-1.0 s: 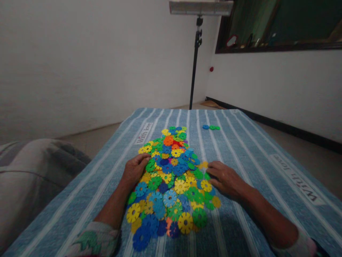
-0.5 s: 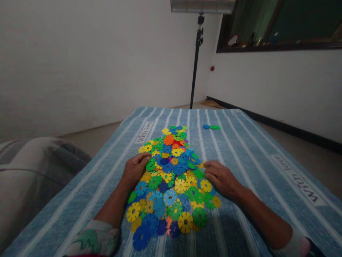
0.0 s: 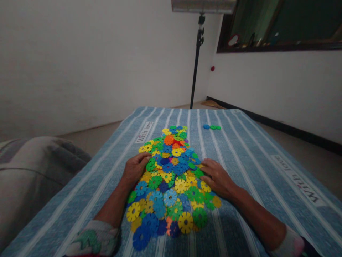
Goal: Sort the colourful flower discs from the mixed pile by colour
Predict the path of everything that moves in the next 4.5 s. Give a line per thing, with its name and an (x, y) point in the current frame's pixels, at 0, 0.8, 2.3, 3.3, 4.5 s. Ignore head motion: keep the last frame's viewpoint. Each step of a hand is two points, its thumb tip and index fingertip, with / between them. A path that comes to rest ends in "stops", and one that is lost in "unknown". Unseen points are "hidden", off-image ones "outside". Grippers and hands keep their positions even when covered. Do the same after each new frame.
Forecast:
small green flower disc: hidden (203, 174) (195, 164) (212, 163) hidden
right hand: (202, 177)/(200, 175) (205, 175)/(206, 178) (199, 164)/(199, 165) (216, 164)/(216, 165) (212, 159)/(210, 163)

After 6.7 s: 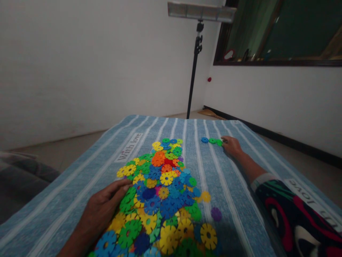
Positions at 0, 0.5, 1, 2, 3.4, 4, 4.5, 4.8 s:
green flower disc: (194, 212) (194, 212) (196, 210) (211, 192) (219, 167) (215, 142) stops
right hand: (224, 144)/(220, 138) (215, 178)/(212, 179) (200, 214)/(198, 218) (217, 188)/(214, 194) (223, 163)/(217, 163) (218, 141)/(214, 140) (219, 140)/(215, 137) (222, 144)/(218, 142)

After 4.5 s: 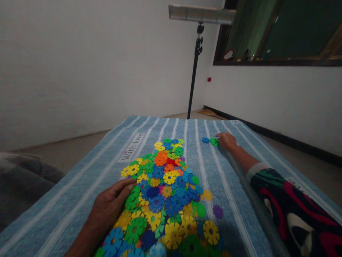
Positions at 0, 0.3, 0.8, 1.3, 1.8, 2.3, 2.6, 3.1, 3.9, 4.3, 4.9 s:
green flower disc: (192, 246) (192, 246) (192, 246) (192, 246) (196, 241) (217, 186) (221, 154) (215, 143) (219, 145) stops
right hand: (220, 139)/(216, 137) (222, 144)/(218, 142) (216, 191)/(215, 197) outside/(194, 238) (200, 235)/(202, 241) (218, 183)/(220, 187) (223, 150)/(223, 153) (218, 141)/(216, 142) (221, 182)/(218, 186) (224, 208)/(223, 216) outside/(207, 250)

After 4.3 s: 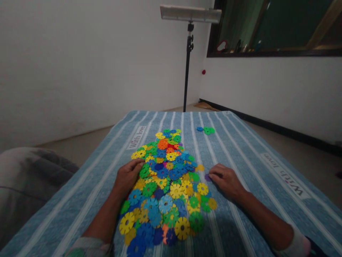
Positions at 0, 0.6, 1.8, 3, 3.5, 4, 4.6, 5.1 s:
green flower disc: (205, 203) (205, 205) (209, 177) (208, 132) stops
small green flower disc: hidden hidden (206, 193) (206, 193) (206, 193) (206, 193) (204, 189) (210, 145)
right hand: (211, 175)/(210, 180) (206, 222)/(198, 200) (213, 173)/(212, 179) (210, 131)/(208, 133) (213, 141)/(211, 142) (209, 195)/(206, 190) (207, 188)/(207, 193) unknown

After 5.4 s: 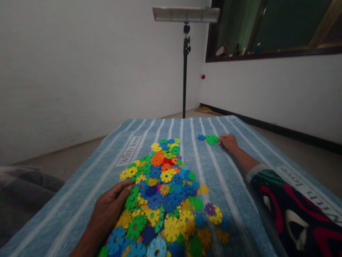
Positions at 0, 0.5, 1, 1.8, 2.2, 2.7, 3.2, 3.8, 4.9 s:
blue flower disc: hidden hidden (175, 196) (175, 196) (175, 196) (175, 196) (175, 196) (175, 196) (171, 205)
right hand: (218, 139)/(218, 141) (221, 143)/(219, 144) (222, 183)/(220, 182) (209, 229)/(205, 221) (202, 205)/(202, 210) (200, 208)/(202, 213) (193, 210)/(191, 213) (176, 209)/(177, 207) (170, 215)/(175, 217)

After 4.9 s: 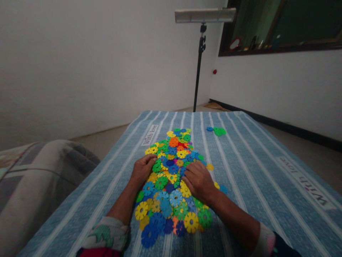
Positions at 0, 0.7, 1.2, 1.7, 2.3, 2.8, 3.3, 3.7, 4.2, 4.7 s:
blue flower disc: (183, 171) (193, 162) (212, 157) (211, 142) (209, 129) stops
right hand: (183, 177)/(186, 180) (196, 163)/(194, 168) (214, 155)/(214, 160) unknown

